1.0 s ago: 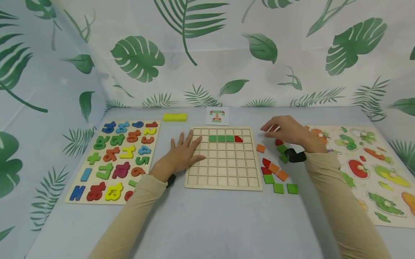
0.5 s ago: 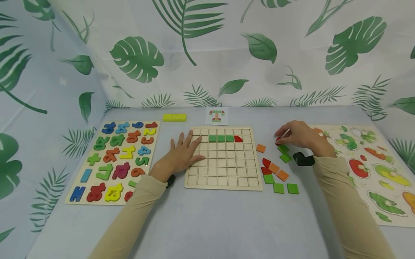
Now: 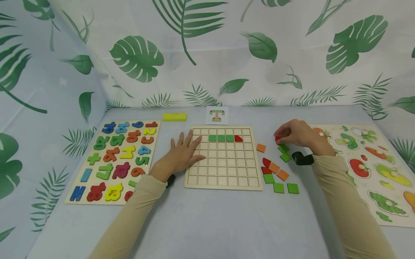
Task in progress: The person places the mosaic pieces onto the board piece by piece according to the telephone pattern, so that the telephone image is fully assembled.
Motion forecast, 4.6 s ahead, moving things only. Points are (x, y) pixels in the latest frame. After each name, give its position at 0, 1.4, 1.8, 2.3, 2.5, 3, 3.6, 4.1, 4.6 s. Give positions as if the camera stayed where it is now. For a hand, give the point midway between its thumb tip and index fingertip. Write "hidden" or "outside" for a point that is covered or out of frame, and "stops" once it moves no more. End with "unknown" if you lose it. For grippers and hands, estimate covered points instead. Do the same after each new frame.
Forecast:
red quarter-circle mosaic piece: (278, 138) (251, 124) (224, 128) (209, 135) (207, 136) (205, 137) stops
right hand: (283, 140) (256, 127) (229, 131) (216, 136) (214, 135) (211, 136) stops

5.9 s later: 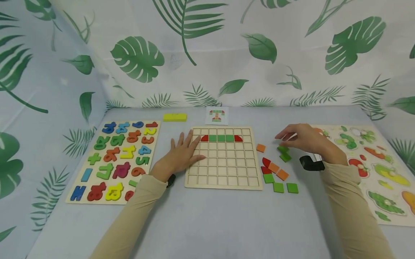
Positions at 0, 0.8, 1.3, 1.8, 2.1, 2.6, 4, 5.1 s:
green square mosaic piece: (283, 149) (281, 147) (281, 146) (264, 141) (244, 143) (239, 144) stops
right hand: (284, 142) (287, 148) (285, 147) (269, 140) (250, 141) (245, 142) (244, 143) (256, 143)

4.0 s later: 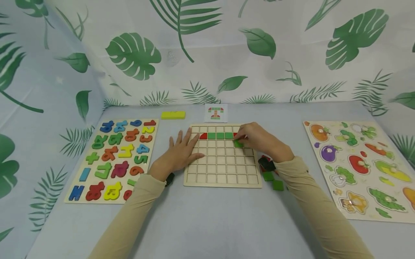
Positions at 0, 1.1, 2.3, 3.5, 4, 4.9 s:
green square mosaic piece: (285, 155) (285, 155) (284, 154) (275, 142) (234, 138) (204, 142)
right hand: (243, 141) (255, 141) (291, 156) (280, 143) (238, 138) (210, 141)

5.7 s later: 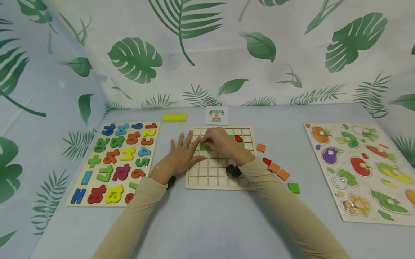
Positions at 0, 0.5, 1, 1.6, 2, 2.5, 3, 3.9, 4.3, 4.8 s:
right hand: (209, 144) (209, 143) (209, 144) (209, 147) (226, 142) (263, 140) (270, 145) (265, 146) stops

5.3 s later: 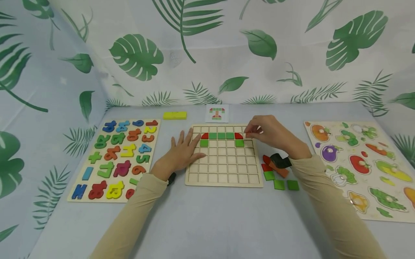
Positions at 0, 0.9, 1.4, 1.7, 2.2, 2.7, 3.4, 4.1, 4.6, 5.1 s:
orange square mosaic piece: (249, 135) (222, 143) stops
right hand: (253, 137) (227, 141) (227, 143) (227, 142) (226, 142) (226, 142) (236, 147) (275, 163) (277, 162) (280, 162)

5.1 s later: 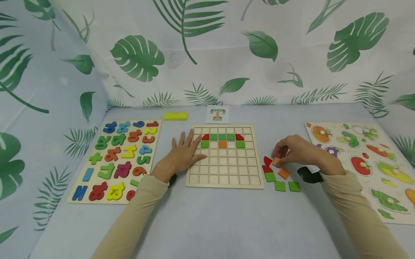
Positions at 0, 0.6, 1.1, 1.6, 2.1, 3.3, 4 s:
orange square mosaic piece: (276, 161) (269, 147) (233, 143) (223, 150) stops
right hand: (281, 163) (273, 149) (239, 144) (228, 150) (228, 151) (227, 153) (235, 148)

